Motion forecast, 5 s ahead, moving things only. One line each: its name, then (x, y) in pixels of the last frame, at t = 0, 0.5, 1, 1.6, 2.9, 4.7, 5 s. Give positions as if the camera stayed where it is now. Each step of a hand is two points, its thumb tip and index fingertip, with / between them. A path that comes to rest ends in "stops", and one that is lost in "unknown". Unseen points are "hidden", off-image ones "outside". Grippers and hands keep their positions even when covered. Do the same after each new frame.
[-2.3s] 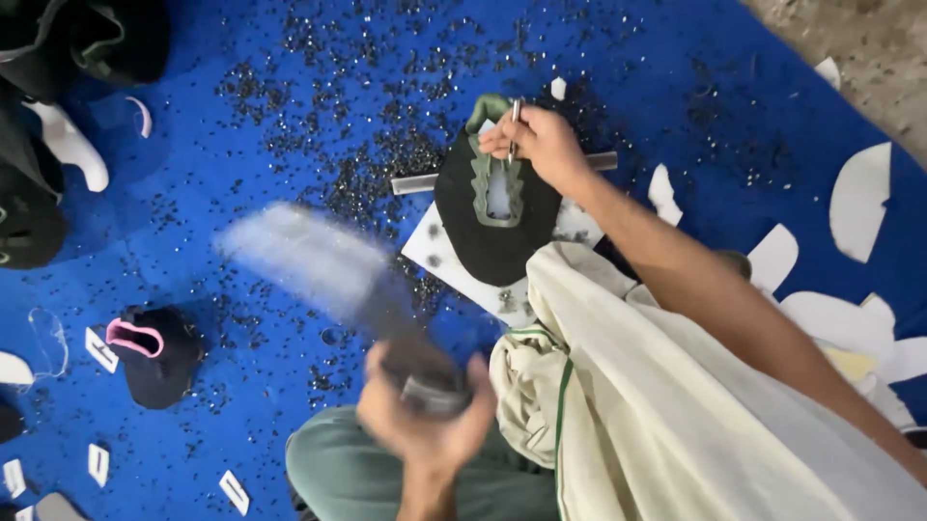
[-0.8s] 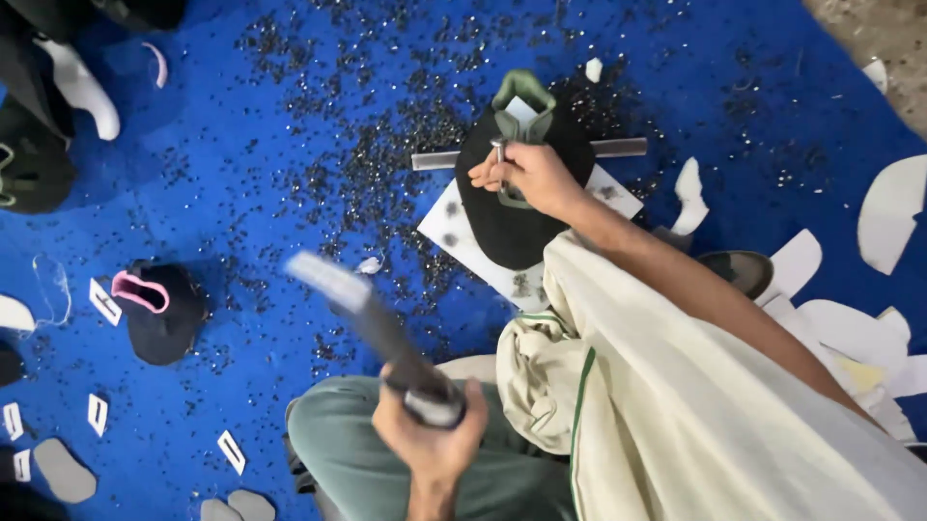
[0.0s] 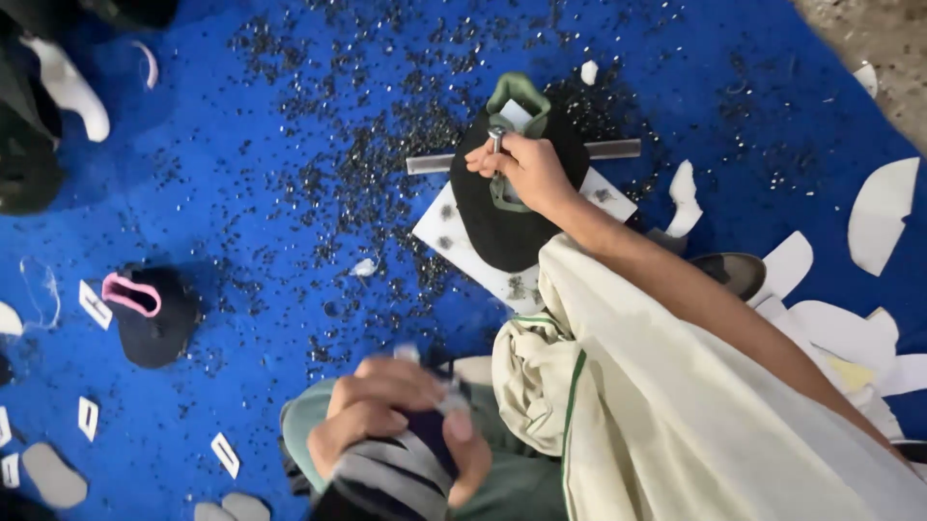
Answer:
flat metal striking bar with wrapped handle: (380, 485) (356, 459) (373, 290) (385, 277) (499, 199) stops
small steel hole punch: (495, 148) (507, 130) (514, 111) (514, 92) (560, 224) hidden hidden
left hand: (471, 361)/(420, 353) (466, 369)/(400, 362) (481, 329)/(432, 326) (482, 345)/(443, 333) outside outside outside
right hand: (489, 158)/(484, 159) (500, 127)/(492, 131) (507, 99)/(496, 106) (511, 80)/(501, 93) (553, 234)/(541, 246) unknown

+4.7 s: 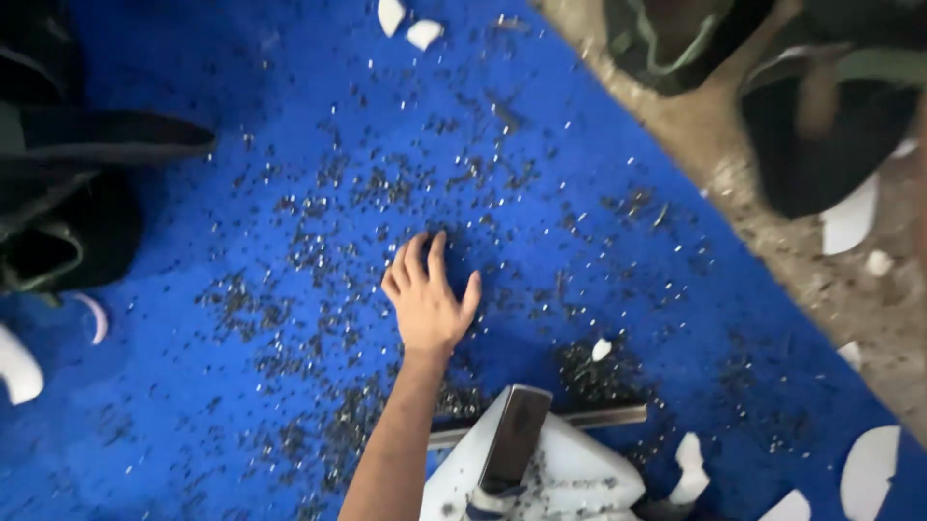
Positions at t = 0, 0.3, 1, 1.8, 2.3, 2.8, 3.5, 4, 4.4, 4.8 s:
flat metal striking bar with wrapped handle: (507, 456) (507, 456) (507, 456) (507, 456) (507, 456) (507, 456) (507, 456) (507, 456) (533, 482) (571, 499)
small steel hole punch: hidden hidden (853, 107) (816, 136) (866, 180) outside (810, 459) outside (680, 484) (693, 489)
black shoe upper with green trim: (678, 39) (678, 39) (678, 39) (678, 39) (753, 124) (859, 244) (870, 441) outside stops
black shoe upper with green trim: hidden (884, 100) (801, 104) outside stops
black shoe upper with green lining: (818, 130) (818, 130) (818, 130) (819, 207) hidden hidden outside outside stops
long narrow metal strip: (536, 426) (536, 426) (536, 426) (536, 426) (536, 426) (536, 426) (536, 426) (536, 426) (578, 472) (596, 498)
white square punching board: (529, 475) (529, 475) (529, 475) (529, 475) (529, 475) (529, 475) (529, 475) (529, 475) (529, 475) outside
left hand: (475, 274)/(438, 234) (485, 280)/(447, 239) (468, 280)/(437, 245) (464, 282)/(434, 248) (477, 278)/(447, 243) (484, 286)/(447, 250) outside outside outside/(508, 504) outside/(536, 511)

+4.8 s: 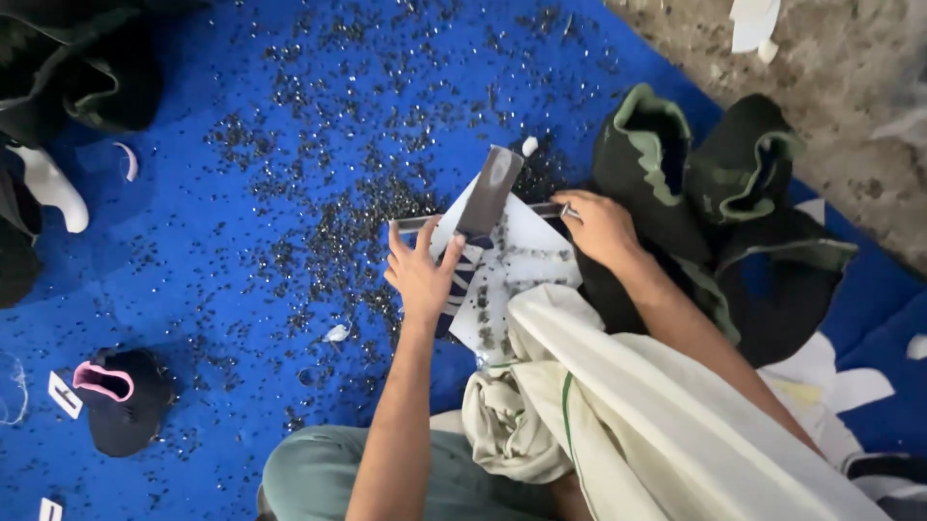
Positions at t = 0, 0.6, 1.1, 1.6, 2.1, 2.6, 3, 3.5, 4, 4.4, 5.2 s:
flat metal striking bar with wrapped handle: (472, 232) (453, 406) (468, 411) (468, 411) (468, 411) (468, 411) (453, 412) (439, 468) (410, 338) (498, 274) (406, 287)
small steel hole punch: (569, 213) (766, 186) (665, 227) (615, 210) (578, 197) (549, 187) (516, 205) (506, 240) (512, 199) (512, 188) (510, 164)
black shoe upper with green trim: (742, 166) (771, 144) (548, 189) (517, 156) (512, 219) stops
long narrow metal strip: (485, 217) (510, 198) stops
left hand: (462, 245)/(434, 222) (497, 424)/(464, 380) (448, 306)/(436, 267) (480, 159)/(469, 146) (486, 292)/(504, 254) (501, 361)/(484, 317) (472, 448)/(430, 396) (506, 375)/(464, 342) (487, 392)/(448, 386) (506, 340)/(478, 321) (490, 347)/(436, 343)
right hand: (564, 215)/(556, 200) (715, 191)/(725, 180) (643, 253)/(634, 205) (539, 171)/(549, 152) (558, 263)/(532, 232) (536, 204)/(525, 195) (508, 209)/(506, 212) (502, 240)/(488, 227) (503, 199)/(499, 206) (511, 223)/(489, 215) (511, 150)/(501, 161)

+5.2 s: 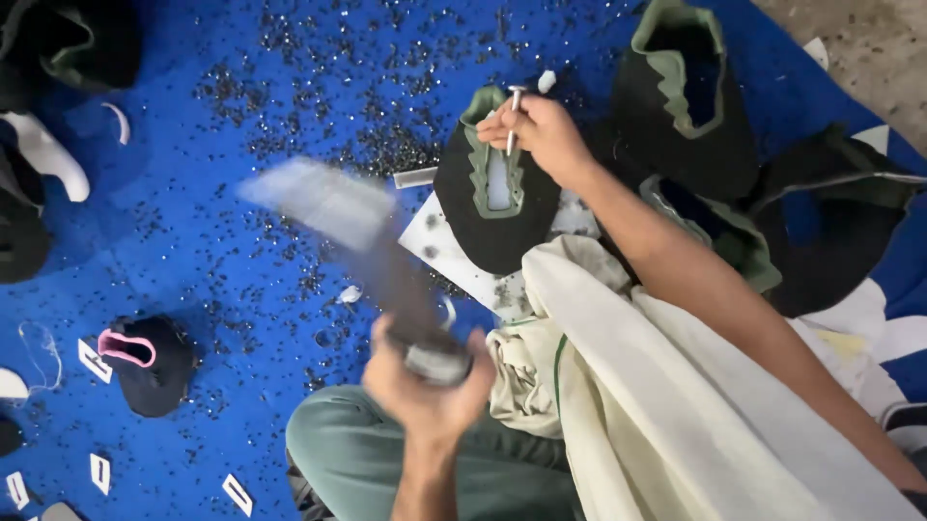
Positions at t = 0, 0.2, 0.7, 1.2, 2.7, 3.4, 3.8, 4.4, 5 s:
flat metal striking bar with wrapped handle: (380, 268) (422, 415) (368, 469) (417, 302) (434, 254) (390, 342) (472, 397) stops
small steel hole punch: (513, 119) (510, 134) (516, 101) (491, 152) (478, 132) (470, 134) (748, 41) (578, 176) (561, 53)
black shoe upper with green trim: (681, 101) (681, 101) (681, 101) (681, 101) (681, 101) (681, 101) (712, 44) (571, 213) (479, 66)
left hand: (478, 329)/(419, 326) (506, 317)/(453, 294) (471, 367)/(394, 360) (471, 353)/(437, 352) (475, 302)/(444, 305) (460, 278)/(418, 274) (452, 352)/(426, 331) (529, 304)/(555, 232) (432, 119)/(434, 86)
right hand: (514, 102)/(502, 116) (503, 138)/(497, 143) (506, 107)/(502, 115) (493, 144)/(483, 146) (472, 151)/(465, 158) (467, 130)/(464, 134) (725, 41)/(723, 18) (567, 189)/(562, 186) (527, 93)/(503, 54)

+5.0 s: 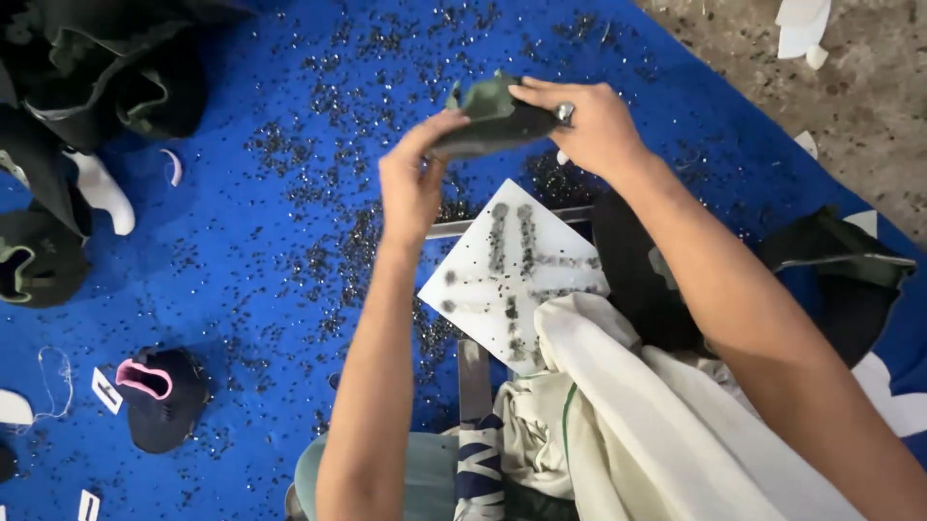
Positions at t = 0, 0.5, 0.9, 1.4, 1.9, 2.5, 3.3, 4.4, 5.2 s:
flat metal striking bar with wrapped handle: (477, 427) (477, 427) (477, 427) (477, 427) (480, 418) (443, 323) (418, 412) (428, 411) (481, 258)
small steel hole punch: (563, 113) (597, 204) (609, 223) (566, 262) (545, 201) (518, 228) (520, 210) (520, 178) (525, 171)
black shoe upper with green trim: (495, 119) (511, 220) (512, 180) (518, 224) (509, 224) stops
left hand: (453, 160)/(457, 133) (474, 291)/(475, 243) (459, 245)/(429, 212) (485, 273)/(502, 246) (506, 383)/(485, 333) (483, 446)/(407, 360) (497, 401)/(452, 385) (489, 346)/(453, 332) (501, 320)/(470, 304)
right hand: (535, 144)/(515, 111) (586, 210)/(566, 196) (608, 225)/(599, 205) (566, 261)/(545, 230) (532, 220)/(523, 212) (518, 239)/(508, 236) (512, 217)/(509, 223) (513, 183)/(505, 186) (516, 179)/(508, 173)

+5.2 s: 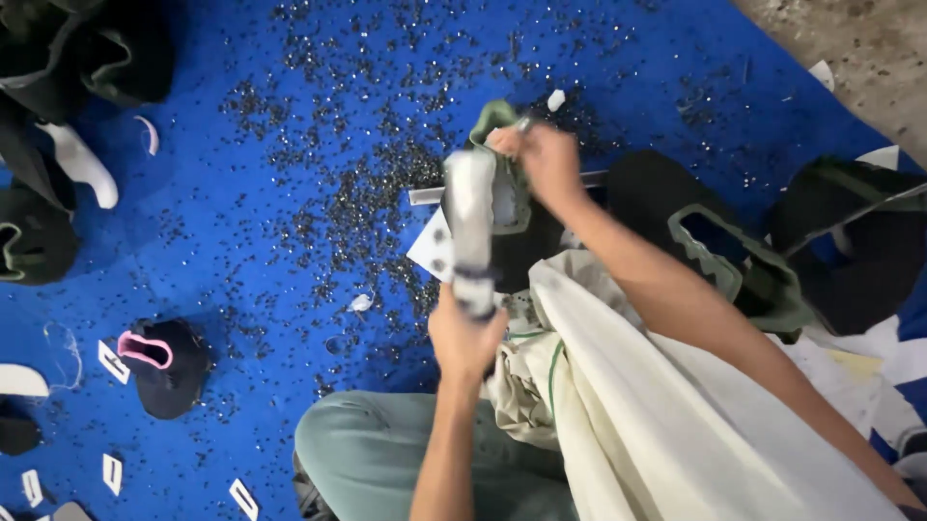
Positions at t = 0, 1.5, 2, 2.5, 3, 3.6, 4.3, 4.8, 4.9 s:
flat metal striking bar with wrapped handle: (471, 239) (365, 457) (367, 458) (347, 330) (444, 314) (476, 409) stops
small steel hole punch: (521, 130) (484, 152) (485, 138) (485, 120) (560, 78) (754, 256) (599, 229) hidden hidden
black shoe upper with green trim: (507, 200) (507, 200) (507, 200) (507, 200) (507, 200) outside hidden hidden hidden
black shoe upper with green trim: (702, 243) (702, 243) (702, 243) (702, 243) (702, 243) (756, 233) (511, 242) (503, 210) (503, 222)
left hand: (498, 296)/(466, 280) (464, 357)/(420, 350) (462, 350)/(409, 340) (463, 355)/(420, 349) (465, 370)/(434, 339) outside/(308, 12) (474, 226)/(468, 212) (474, 288)/(493, 246) (492, 313)/(505, 258)
right hand: (512, 139)/(503, 133) (476, 158)/(473, 162) (478, 141)/(473, 145) (478, 120)/(474, 129) (549, 86)/(531, 105) (727, 269)/(754, 251) (579, 256)/(558, 200) (582, 247)/(542, 209) (572, 270)/(540, 231)

